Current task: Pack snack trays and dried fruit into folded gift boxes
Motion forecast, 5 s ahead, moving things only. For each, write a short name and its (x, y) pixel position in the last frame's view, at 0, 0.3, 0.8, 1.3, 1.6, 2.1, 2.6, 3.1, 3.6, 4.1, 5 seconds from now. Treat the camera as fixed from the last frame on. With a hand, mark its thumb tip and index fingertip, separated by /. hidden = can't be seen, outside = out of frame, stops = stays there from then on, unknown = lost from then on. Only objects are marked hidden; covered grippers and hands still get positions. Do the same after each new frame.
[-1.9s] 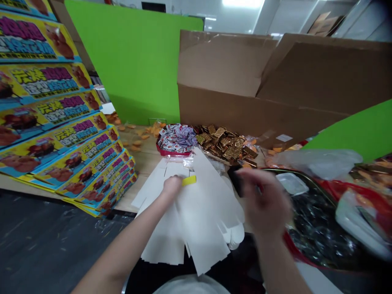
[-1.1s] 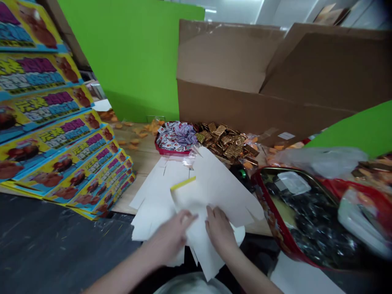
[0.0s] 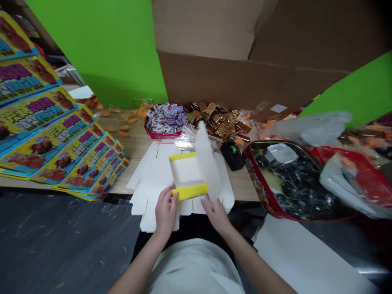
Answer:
yellow printed folding gift box: (190, 173) (190, 171) (187, 169) (181, 176) (178, 178) (177, 177) (174, 180) (175, 182) (180, 176) (176, 178) (176, 178)
wooden skewer in clear wrapper: hidden hidden hidden hidden hidden (225, 135) (173, 186) (170, 180) stops
small round black wrapped piece: hidden hidden hidden hidden hidden hidden hidden (276, 169) (235, 181) (187, 184) (187, 183)
small foil tray: hidden hidden hidden hidden hidden hidden hidden hidden hidden (281, 154) (211, 178)
left hand: (174, 195)/(175, 190) (182, 198)/(184, 190) (182, 194)/(180, 198) (192, 198)/(188, 200) (182, 210)/(188, 190) (189, 205)/(190, 193) (186, 204)/(182, 189) (186, 199)/(185, 185) (199, 193)/(198, 179) (188, 185)/(187, 180) (213, 195)/(218, 172)
right hand: (206, 196)/(205, 190) (205, 198)/(205, 202) (193, 192)/(191, 194) (239, 160)/(236, 152) (216, 134)/(215, 136) (233, 178)/(233, 168) (199, 194)/(194, 189) (273, 171)/(278, 165) (242, 182)/(235, 180) (272, 156)/(268, 157) (230, 191)/(224, 189)

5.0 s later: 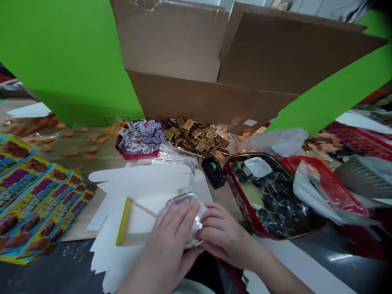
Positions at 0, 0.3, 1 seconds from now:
small foil tray: (187, 216) (142, 214) (140, 217)
left hand: (189, 239)/(193, 210) (140, 237)/(151, 233) (139, 235)/(147, 220)
right hand: (209, 232)/(201, 229) (202, 160)/(200, 161) unknown

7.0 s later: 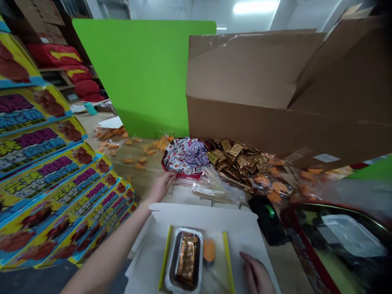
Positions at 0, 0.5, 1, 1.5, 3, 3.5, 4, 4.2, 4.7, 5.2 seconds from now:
yellow printed folding gift box: (197, 253) (198, 253) (199, 252) (201, 252) (202, 239) (202, 239) (202, 239) (202, 239) (202, 239) (201, 248)
small white and red sachet: hidden (187, 168) (176, 157) (190, 259) (186, 254) stops
wrapped orange snack piece: hidden hidden hidden hidden hidden hidden hidden outside (219, 274) (232, 276)
wrapped orange snack piece: hidden hidden hidden hidden hidden hidden hidden outside (195, 259) (197, 261)
left hand: (174, 178)/(176, 176) (187, 167)/(187, 166) (177, 155)/(177, 157) (181, 263)/(196, 254) (160, 167)/(157, 168) unknown

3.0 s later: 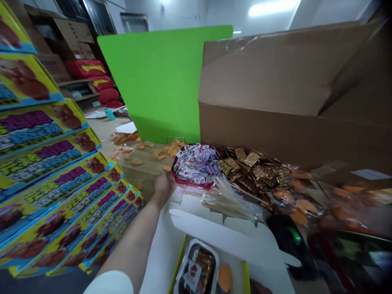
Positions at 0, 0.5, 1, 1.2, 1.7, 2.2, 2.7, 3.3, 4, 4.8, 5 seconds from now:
yellow printed folding gift box: (214, 261) (214, 261) (214, 261) (214, 261) (214, 261) (211, 269) outside (208, 263) (209, 271) stops
wrapped orange snack piece: hidden hidden hidden outside (205, 286) (207, 289) hidden hidden hidden hidden hidden

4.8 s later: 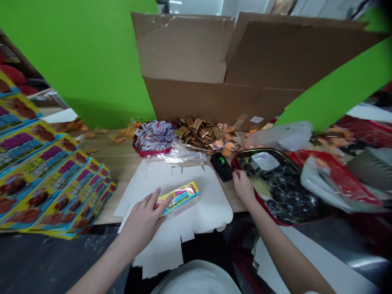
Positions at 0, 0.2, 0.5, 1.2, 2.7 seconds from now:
left hand: (162, 215)/(171, 197) (164, 215)/(172, 197) (169, 208)/(183, 194) (171, 210)/(181, 199) (168, 213)/(168, 203)
right hand: (230, 173)/(229, 171) (231, 165)/(231, 167) (228, 164)/(227, 166) unknown

